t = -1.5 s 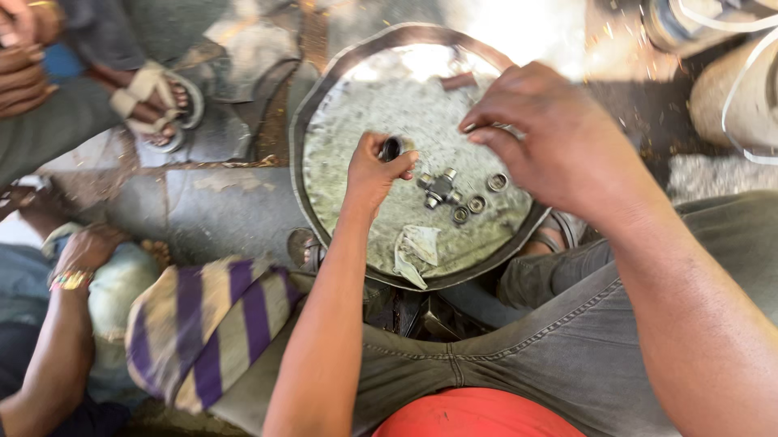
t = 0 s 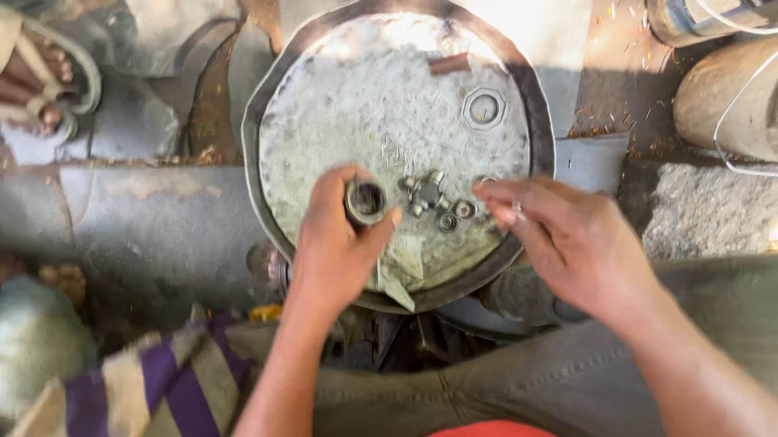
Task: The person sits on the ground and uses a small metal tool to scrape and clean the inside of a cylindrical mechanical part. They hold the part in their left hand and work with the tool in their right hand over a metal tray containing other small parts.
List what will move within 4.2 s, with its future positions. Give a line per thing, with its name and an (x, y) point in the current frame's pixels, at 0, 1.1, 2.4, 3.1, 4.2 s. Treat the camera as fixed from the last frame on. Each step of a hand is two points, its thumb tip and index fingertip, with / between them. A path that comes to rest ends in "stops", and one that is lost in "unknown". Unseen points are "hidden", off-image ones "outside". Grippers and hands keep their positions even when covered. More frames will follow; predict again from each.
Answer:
cylindrical metal bearing cup: (366, 200) (456, 230) (450, 271) (448, 248) (455, 256)
thin metal pick with looped end: (515, 209) (568, 135) (519, 299) (512, 300) (529, 295)
left hand: (397, 213)/(364, 176) (479, 257)/(466, 204) (478, 288)/(460, 253) (476, 272)/(463, 238) (473, 283)/(469, 246)
right hand: (501, 213)/(488, 197) (597, 83)/(567, 100) (479, 298)/(476, 283) (485, 292)/(474, 279) (499, 282)/(487, 275)

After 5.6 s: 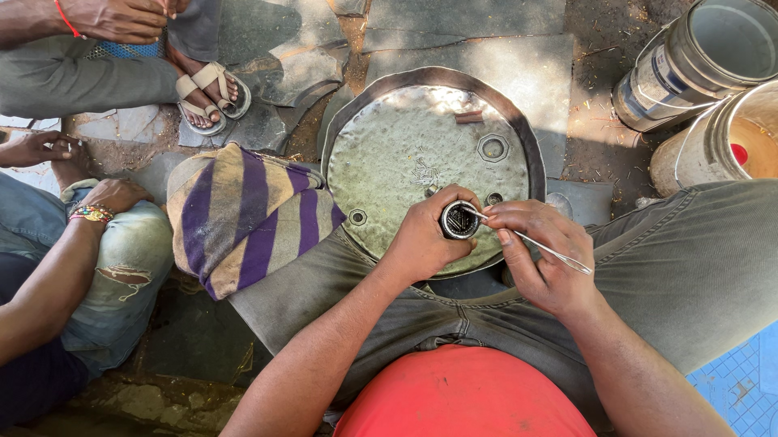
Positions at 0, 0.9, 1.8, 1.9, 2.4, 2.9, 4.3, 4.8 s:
thin metal pick with looped end: (530, 240) (520, 242) (529, 250) (522, 254) (519, 252) (516, 257) (523, 243) (525, 243)
right hand: (500, 230)/(494, 224) (492, 232)/(486, 222) (495, 246)/(489, 238) (490, 249)/(481, 241) (492, 242)/(483, 233) (487, 248)/(477, 236) (492, 239)/(487, 224) (494, 235)/(491, 221)

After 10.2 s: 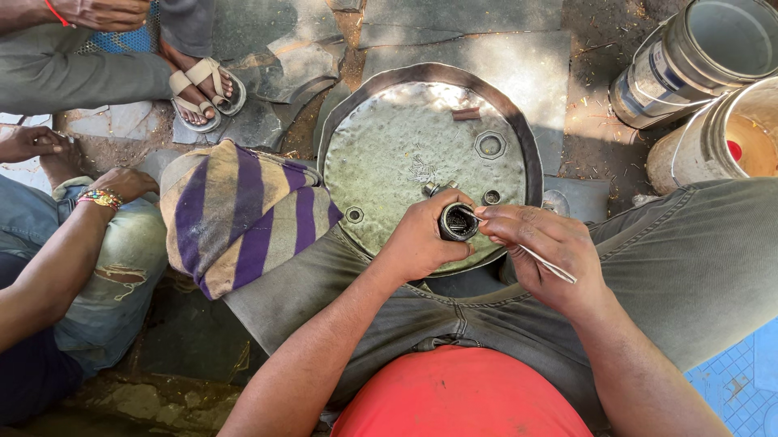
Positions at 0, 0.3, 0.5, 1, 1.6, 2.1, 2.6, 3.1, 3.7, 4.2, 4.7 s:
thin metal pick with looped end: (521, 246) (532, 236) (528, 241) (515, 245) (526, 232) (527, 239) (529, 237) (527, 241) (529, 240) (523, 235) (525, 228)

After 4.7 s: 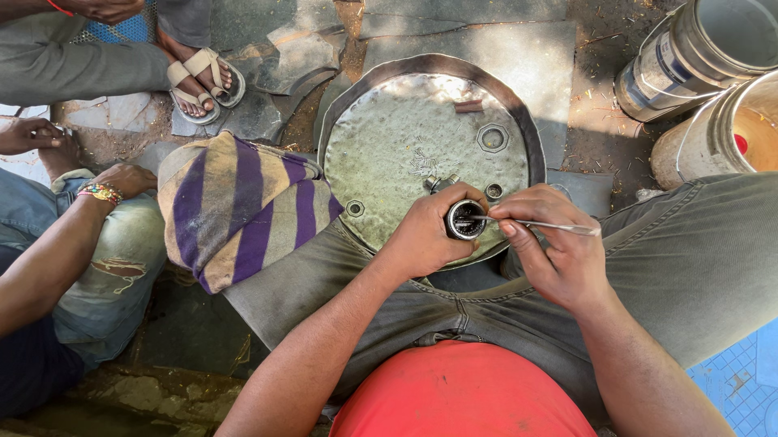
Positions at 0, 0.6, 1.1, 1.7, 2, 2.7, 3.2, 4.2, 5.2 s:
thin metal pick with looped end: (531, 223) (532, 231) (539, 230) (533, 230) (534, 229) (525, 240) (526, 241) (517, 243) (527, 242)
right hand: (500, 223)/(498, 212) (495, 230)/(495, 218) (505, 225)/(502, 215) (498, 225)/(493, 213) (500, 224)/(497, 214) (495, 230)/(491, 219) (493, 231)/(490, 221) (494, 229)/(486, 222) (496, 226)/(494, 220)

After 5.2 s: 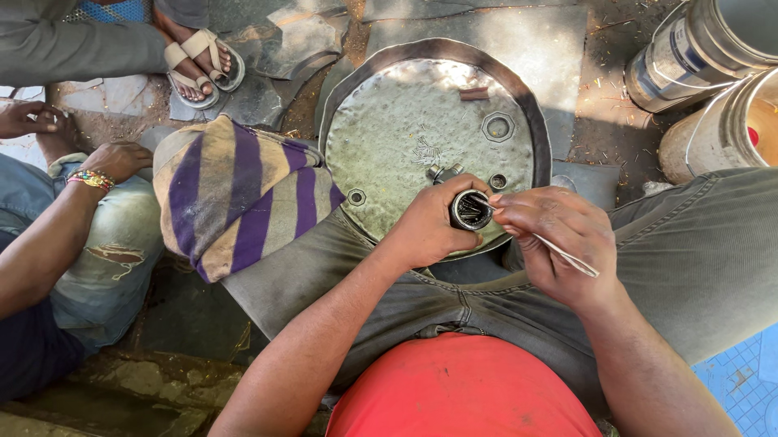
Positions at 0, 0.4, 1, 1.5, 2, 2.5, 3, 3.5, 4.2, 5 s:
thin metal pick with looped end: (535, 237) (542, 217) (544, 229) (545, 232) (559, 228) (548, 237) (546, 240) (538, 241) stops
left hand: (476, 242)/(486, 202) (478, 242)/(487, 203) (489, 231)/(489, 196) (485, 223)/(485, 187) (491, 232)/(487, 189) stops

